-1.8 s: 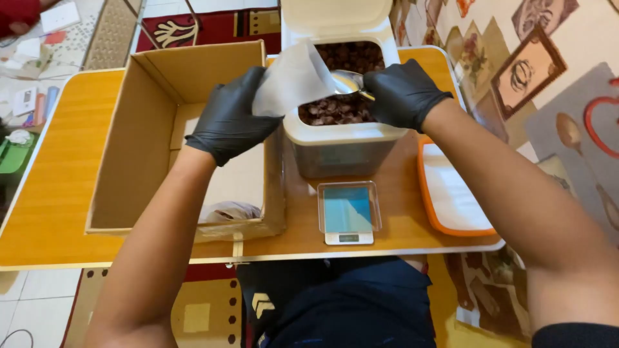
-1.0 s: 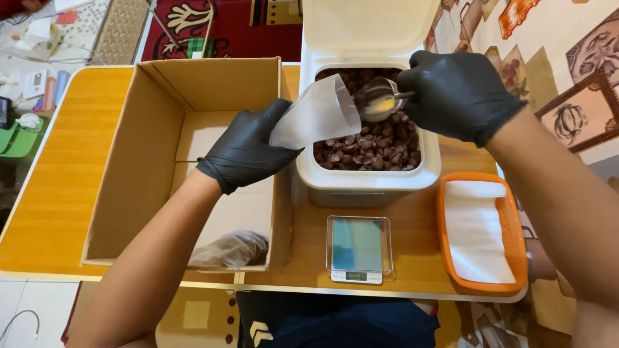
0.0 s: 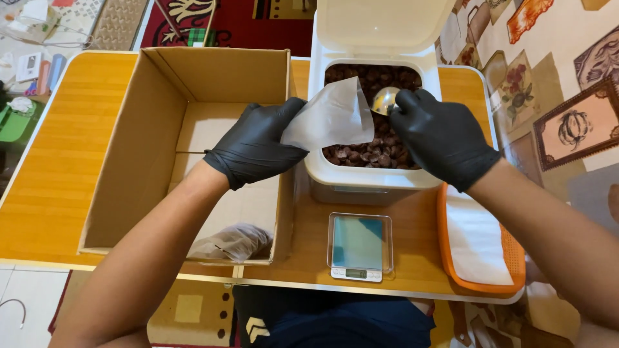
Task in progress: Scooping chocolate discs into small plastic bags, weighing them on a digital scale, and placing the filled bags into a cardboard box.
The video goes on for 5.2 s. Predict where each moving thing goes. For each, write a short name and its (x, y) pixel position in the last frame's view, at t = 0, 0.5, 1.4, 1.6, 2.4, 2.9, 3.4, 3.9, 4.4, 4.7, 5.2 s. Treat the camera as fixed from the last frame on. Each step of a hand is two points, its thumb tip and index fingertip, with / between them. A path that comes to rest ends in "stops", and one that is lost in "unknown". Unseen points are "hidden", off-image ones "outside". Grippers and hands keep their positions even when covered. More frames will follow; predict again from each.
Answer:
translucent plastic bag: (330, 117) (332, 117) (332, 114) (332, 113) (332, 115) (321, 101) (329, 105) (328, 105) (328, 105) (326, 103) (322, 104)
metal scoop: (387, 102) (392, 105) (391, 105) (384, 105) (380, 124) (387, 118) (377, 115) (377, 104) (372, 113) (369, 114) (416, 92)
left hand: (305, 151)/(306, 115) (297, 146)/(305, 122) (303, 146)/(301, 132) (307, 144)/(301, 135) (310, 147)/(309, 120) (302, 135)/(298, 114) (313, 133)/(305, 122) (315, 136)/(306, 112) (314, 136)/(306, 114) (314, 134)/(304, 117) (295, 136)/(293, 124)
right hand: (407, 116)/(404, 127) (420, 121)/(398, 117) (428, 106)/(416, 94) (413, 110)/(407, 96) (393, 128)/(385, 118) (422, 132)/(414, 119) (417, 124)/(400, 113) (403, 119)/(399, 108) (393, 125)/(389, 114) (386, 124)/(383, 113) (465, 117)/(460, 97)

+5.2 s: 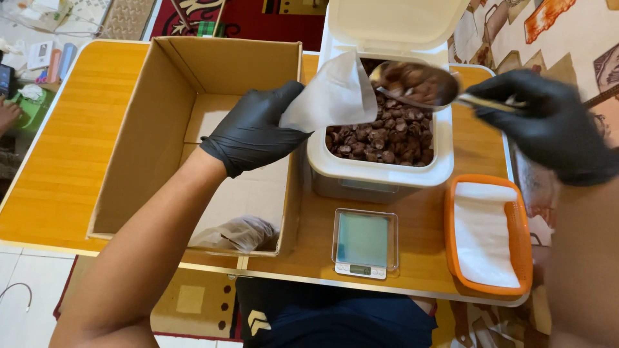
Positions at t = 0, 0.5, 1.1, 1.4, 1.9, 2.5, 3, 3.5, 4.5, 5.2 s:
translucent plastic bag: (332, 97) (370, 106) (409, 101) (402, 95) (377, 67) (325, 57) (337, 81) (342, 90) stops
metal scoop: (427, 88) (435, 102) (411, 99) (396, 94) (408, 93) (419, 92) (392, 85) (383, 107) (396, 103) (401, 113)
left hand: (303, 128)/(302, 116) (347, 139)/(341, 110) (383, 145)/(387, 88) (390, 131)/(394, 69) (361, 116)/(350, 69) (317, 107)/(301, 66) (318, 123)/(309, 95) (323, 129)/(313, 98) (325, 127)/(314, 99) (318, 127)/(311, 102)
right hand: (476, 114)/(472, 93) (498, 105)/(476, 83) (468, 93)/(446, 84) (448, 75)/(422, 87) unknown

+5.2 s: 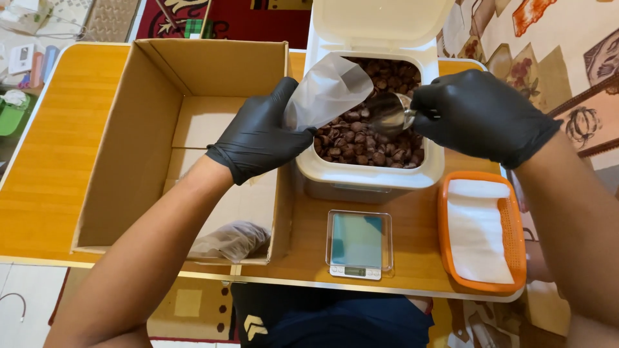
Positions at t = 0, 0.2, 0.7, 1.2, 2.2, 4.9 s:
translucent plastic bag: (327, 93) (326, 92) (327, 92) (324, 93) (322, 96) (286, 70)
metal scoop: (391, 114) (388, 118) (384, 120) (367, 124) (350, 128) (412, 71)
left hand: (305, 132)/(297, 106) (305, 131)/(297, 108) (304, 132)/(297, 108) (304, 134)/(297, 110) (308, 136)/(298, 109) (290, 110)/(280, 71)
right hand: (414, 118)/(419, 119) (420, 113)/(416, 113) (425, 114)/(415, 112) (411, 115)/(400, 113) (389, 135)/(377, 123) (463, 82)/(440, 58)

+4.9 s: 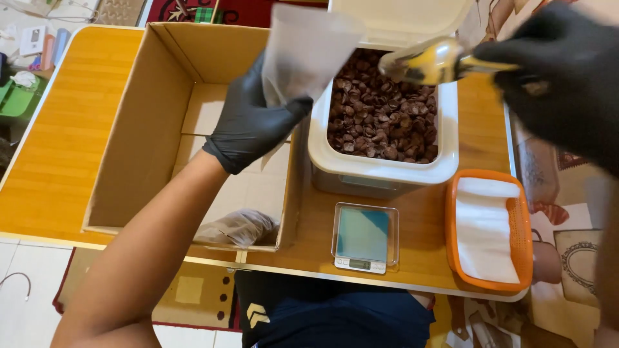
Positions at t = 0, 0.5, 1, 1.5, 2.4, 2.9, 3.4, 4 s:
translucent plastic bag: (305, 56) (335, 82) stops
metal scoop: (430, 63) (371, 97) (361, 105) (413, 90) (371, 123) (361, 118) stops
left hand: (307, 97)/(298, 57) (316, 120)/(306, 105) (321, 118)/(311, 103) (319, 120)/(309, 106) (319, 121)/(313, 107) (326, 121)/(314, 91) (324, 120)/(317, 98) (325, 120)/(317, 99)
right hand: (483, 76)/(461, 50) (408, 110)/(380, 97) (396, 113)/(378, 99) (458, 74)/(450, 74) (414, 132)/(402, 119) (393, 123)/(385, 116) (397, 125)/(387, 118) (397, 128)/(390, 120)

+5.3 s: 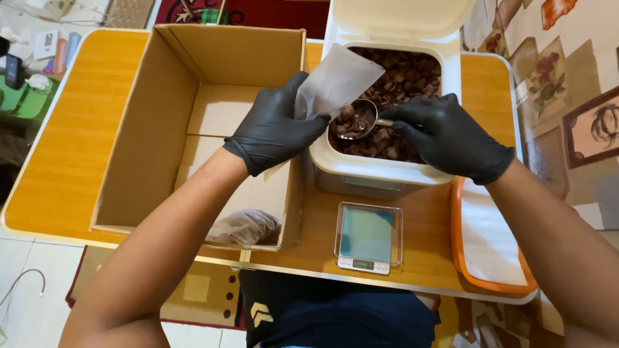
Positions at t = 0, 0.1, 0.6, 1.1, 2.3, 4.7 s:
translucent plastic bag: (337, 83) (336, 83) (323, 48) (361, 95) (372, 82) (402, 98)
metal scoop: (360, 119) (363, 119) (398, 101) (478, 78) (397, 59) (480, 96)
left hand: (330, 118)/(320, 95) (331, 119)/(322, 96) (318, 92)/(325, 56) (339, 130)/(330, 97) (356, 116)/(356, 65) (335, 136)/(352, 95)
right hand: (391, 122)/(384, 117) (398, 122)/(391, 118) (455, 116)/(439, 98) (571, 73)/(542, 63) (473, 43)/(441, 49) (570, 108)/(537, 67)

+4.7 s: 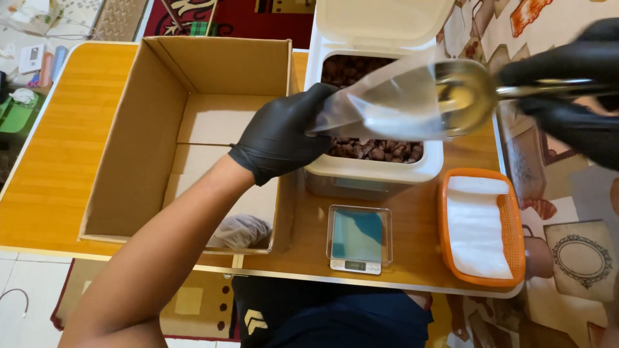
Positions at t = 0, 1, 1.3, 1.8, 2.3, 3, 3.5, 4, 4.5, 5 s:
translucent plastic bag: (382, 102) (377, 103) (322, 64) (329, 87) (328, 88) (323, 83) (309, 79) (311, 80) (319, 85) (321, 84)
metal scoop: (453, 98) (411, 91) (522, 7) (380, 87) (364, 101) (361, 119) (370, 125) (361, 125) (385, 129) (370, 120)
left hand: (320, 139)/(335, 100) (355, 151)/(356, 108) (331, 129)/(306, 81) (329, 150)/(309, 113) (329, 146)/(305, 101) (315, 136)/(310, 110) (313, 134)/(311, 106) (312, 136)/(312, 106) (321, 138)/(320, 109) (323, 139)/(323, 111)
right hand: (533, 106)/(501, 70) (482, 91)/(464, 70) (505, 79)/(494, 57) (399, 106)/(401, 103) (387, 113)/(388, 111) (391, 115)/(387, 106) (398, 121)/(393, 114) (392, 123)/(387, 112) (424, 125)/(419, 114) (394, 128)/(390, 115)

